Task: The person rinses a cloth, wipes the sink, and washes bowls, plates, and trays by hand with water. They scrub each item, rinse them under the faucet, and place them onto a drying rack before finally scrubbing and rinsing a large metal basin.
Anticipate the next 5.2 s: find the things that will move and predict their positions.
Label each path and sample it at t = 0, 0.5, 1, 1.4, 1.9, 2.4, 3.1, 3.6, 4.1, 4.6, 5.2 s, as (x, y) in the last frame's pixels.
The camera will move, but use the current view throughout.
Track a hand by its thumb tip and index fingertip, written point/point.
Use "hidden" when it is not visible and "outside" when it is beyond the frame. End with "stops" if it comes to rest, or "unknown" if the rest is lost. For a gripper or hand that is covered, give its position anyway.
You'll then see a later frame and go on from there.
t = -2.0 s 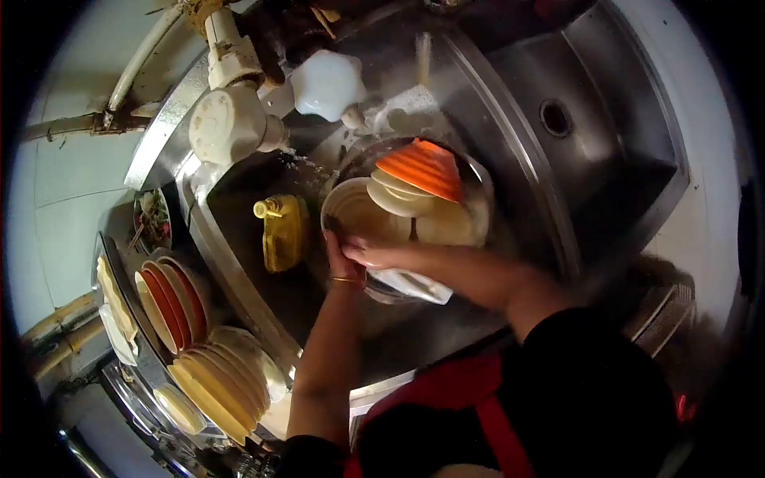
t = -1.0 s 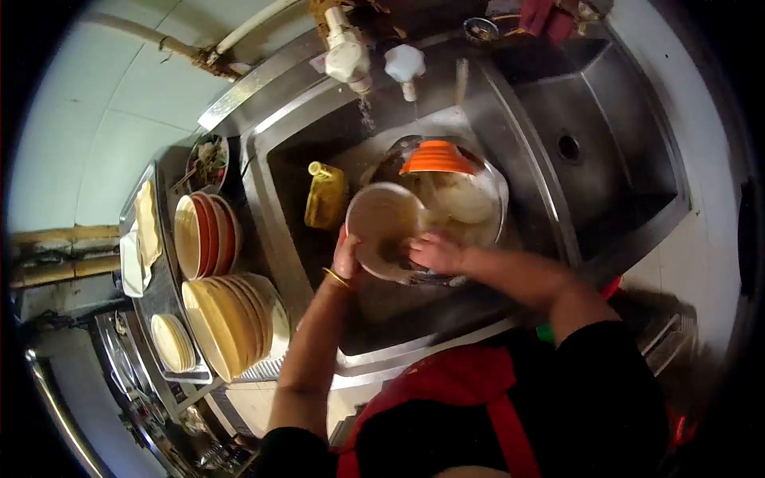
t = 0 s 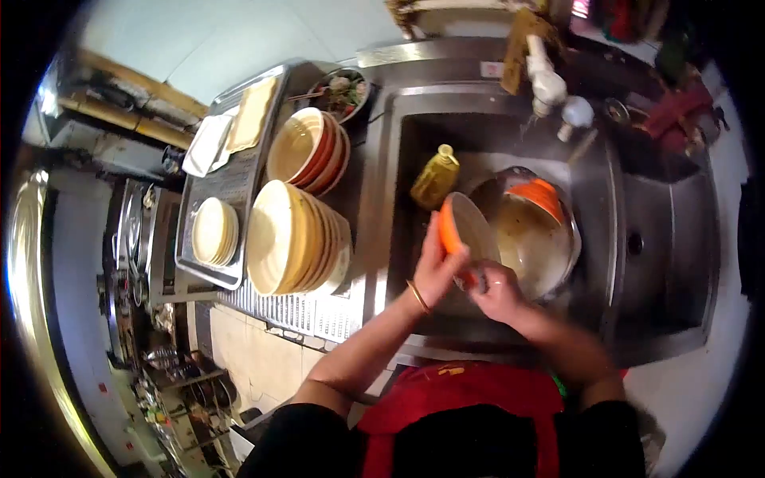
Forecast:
orange ribbed bowl: (467, 237) (482, 254) (490, 261) (498, 260) (510, 255) (502, 260) (447, 250) (485, 238) (480, 230) (491, 215) (501, 182)
dark gray dishcloth: (478, 280) (505, 278) (513, 283) (517, 284) (530, 276) (551, 257) (494, 210) (481, 209) (481, 223) (516, 235) (515, 227)
left hand: (461, 249)/(446, 217) (298, 209)/(284, 210) (291, 208)/(286, 192) (307, 193)/(307, 189) (393, 251)/(404, 230) (448, 254)/(471, 249) (426, 264)/(431, 251) (473, 263)/(477, 248) (460, 217)/(480, 214) (453, 216)/(467, 207) (456, 189)/(479, 174)
right hand: (470, 283)/(469, 272) (488, 286)/(489, 270) (495, 292)/(497, 280) (500, 292)/(505, 280) (511, 281)/(511, 269) (538, 247)/(527, 237) (492, 217)/(489, 213) (476, 205)/(472, 188) (486, 233)/(482, 211) (524, 209)/(514, 192) (517, 224)/(531, 199)

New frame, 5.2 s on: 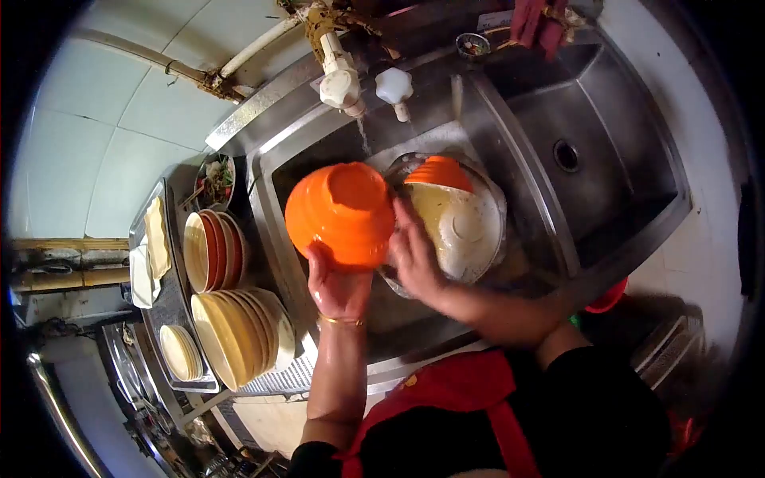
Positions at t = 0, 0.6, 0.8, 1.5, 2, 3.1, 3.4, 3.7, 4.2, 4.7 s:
orange ribbed bowl: (341, 216) (384, 220) (389, 224) (314, 242) (195, 242) (194, 251) stops
orange ribbed bowl: (440, 176) (440, 176) (440, 176) (440, 176) (440, 176) (434, 234) (401, 274) (376, 292) (384, 288) (392, 283)
dark gray dishcloth: (393, 239) (421, 222) (405, 260) (383, 241) (425, 245) (458, 230) (434, 249) (404, 259) (406, 252) (405, 245)
left hand: (307, 245)/(328, 212) (363, 252)/(359, 241) (364, 242)/(350, 228) (277, 284)/(259, 257) (176, 265)/(189, 231) (383, 280)/(365, 250) (377, 292)/(372, 267) (361, 311)/(359, 291) (369, 310)/(365, 285) (374, 300)/(368, 279)
right hand: (392, 237)/(398, 202) (398, 211)/(391, 204) (388, 284)/(386, 277) (398, 253)/(384, 245) (434, 236)/(421, 223) (459, 199)/(456, 184) (440, 169)/(445, 169) (397, 110)/(405, 71) (383, 107)/(388, 77) (388, 12)/outside

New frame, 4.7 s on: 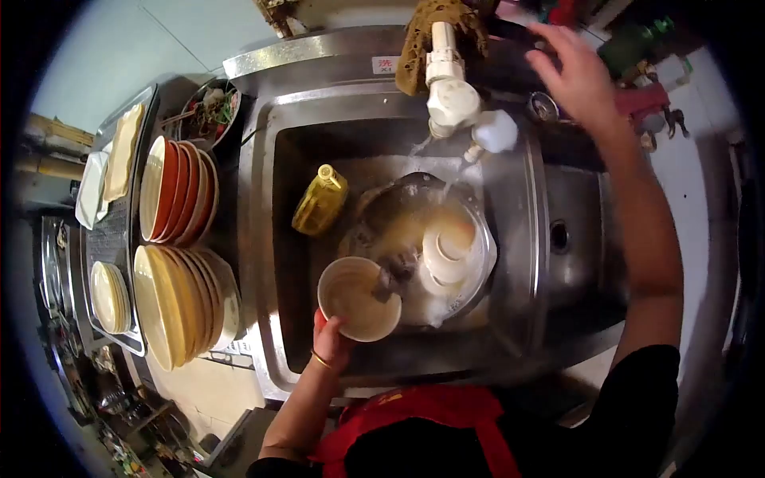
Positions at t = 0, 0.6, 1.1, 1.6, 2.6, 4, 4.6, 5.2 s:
orange ribbed bowl: (360, 299) (370, 295) (372, 295) (373, 291) (396, 236) (388, 236) (390, 252) (399, 270)
dark gray dishcloth: (394, 272) (394, 276) (392, 277) (395, 270) (408, 249) (413, 234) (393, 288) (374, 283)
left hand: (345, 318)/(342, 291) (354, 317)/(344, 292) (358, 317)/(346, 292) (359, 310)/(347, 288) (386, 240)/(372, 229) (369, 222)/(388, 221) (371, 260)/(377, 242) (368, 288)/(370, 253)
right hand: (533, 52)/(532, 23) (473, 16)/(473, 10) outside outside (407, 259)/(406, 233) (399, 248)/(392, 243) (397, 294)/(395, 290) (378, 328)/(371, 315)

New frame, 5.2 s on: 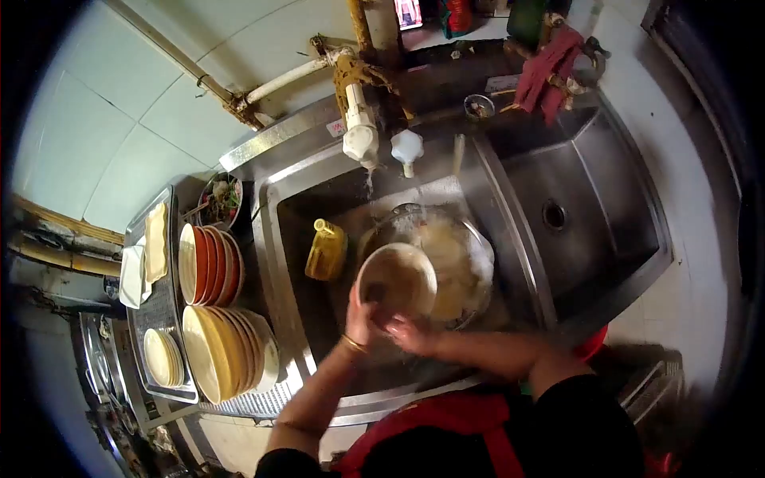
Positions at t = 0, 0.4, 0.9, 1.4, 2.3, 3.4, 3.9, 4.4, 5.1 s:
orange ribbed bowl: (397, 284) (399, 285) (390, 301) (281, 275) (185, 260) stops
dark gray dishcloth: (378, 300) (383, 305) (389, 312) (393, 271) (447, 238) (429, 250) (413, 250) (448, 249) (412, 269)
small cream plates: hidden hidden hidden hidden (427, 243) (419, 259) (419, 263) (418, 266) (400, 292)
left hand: (371, 303)/(368, 277) (384, 306)/(376, 277) (360, 310)/(366, 283) (246, 315)/(238, 282) (191, 278)/(189, 264) (401, 258)/(414, 252) (420, 281)/(420, 277) (398, 263)/(409, 259) (381, 289)/(395, 281)
right hand: (392, 337)/(382, 327) (387, 340)/(376, 324) (408, 331)/(398, 324) (402, 276)/(392, 272) (441, 253)/(444, 235) (430, 257)/(427, 247) (419, 261)/(410, 252) (426, 271)/(430, 253) (407, 304)/(407, 278)

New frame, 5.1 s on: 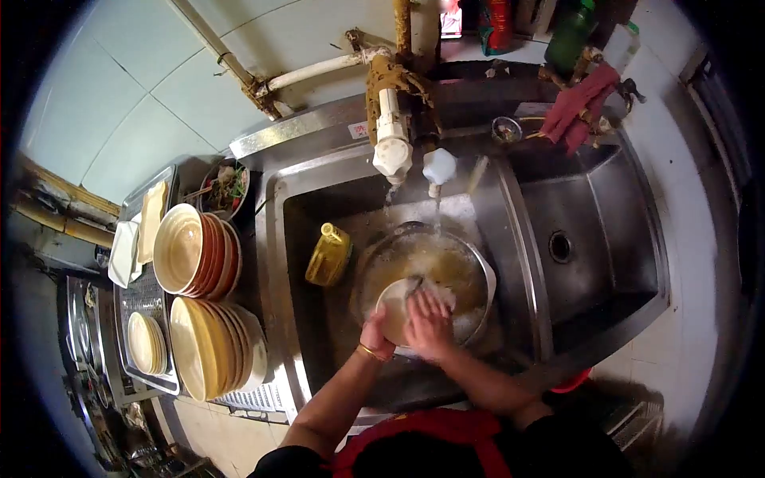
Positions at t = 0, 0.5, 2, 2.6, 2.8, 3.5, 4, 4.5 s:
dark gray dishcloth: (417, 288) (405, 293) (433, 305) (457, 291) (480, 276) (437, 262) (409, 253) (436, 285)
small cream plates: (403, 311) (407, 327) (392, 323) (378, 295) (370, 304) (375, 297) (381, 284) (384, 290)
small cream plate: hidden hidden hidden (415, 288) (437, 273) hidden hidden hidden
left hand: (383, 304)/(397, 297) (391, 311)/(394, 305) (371, 310)/(379, 305) (359, 292)/(376, 285) (346, 294)/(366, 288) (356, 301)/(357, 291) (359, 286)/(360, 272) (356, 288)/(369, 274)
right hand: (408, 323)/(412, 296) (403, 302)/(407, 280) (419, 317)/(426, 302) (441, 290)/(452, 272) (468, 272)/(470, 265) (440, 272)/(440, 259) (400, 267)/(410, 247) (415, 290)/(416, 279)

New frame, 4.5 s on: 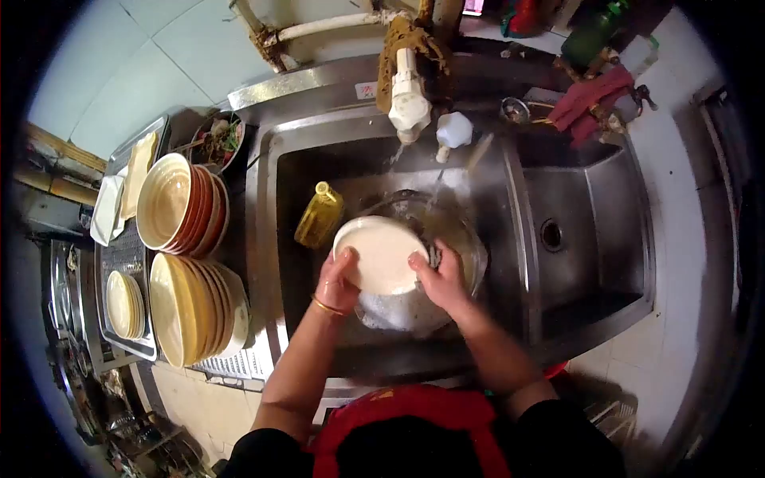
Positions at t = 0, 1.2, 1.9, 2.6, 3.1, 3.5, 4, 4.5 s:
dark gray dishcloth: (434, 255) (456, 249) (398, 229) (444, 251) (425, 277) (473, 289) (433, 266) (438, 253)
small cream plates: (380, 255) (368, 265) (385, 268) (391, 245) (146, 242) (124, 301) stops
left hand: (351, 251)/(365, 237) (353, 273)/(354, 264) (370, 277)/(362, 257) (357, 257)/(348, 230) (124, 274)/(133, 265) (111, 322)/(104, 326) (367, 275)/(354, 244) (360, 252)/(354, 250)
right hand: (412, 257)/(413, 247) (449, 265)/(448, 248) (391, 243)/(395, 222) (419, 258)/(425, 236) (413, 287)/(419, 268) (459, 294)/(467, 276) (431, 283)/(427, 258) (422, 246)/(427, 232)

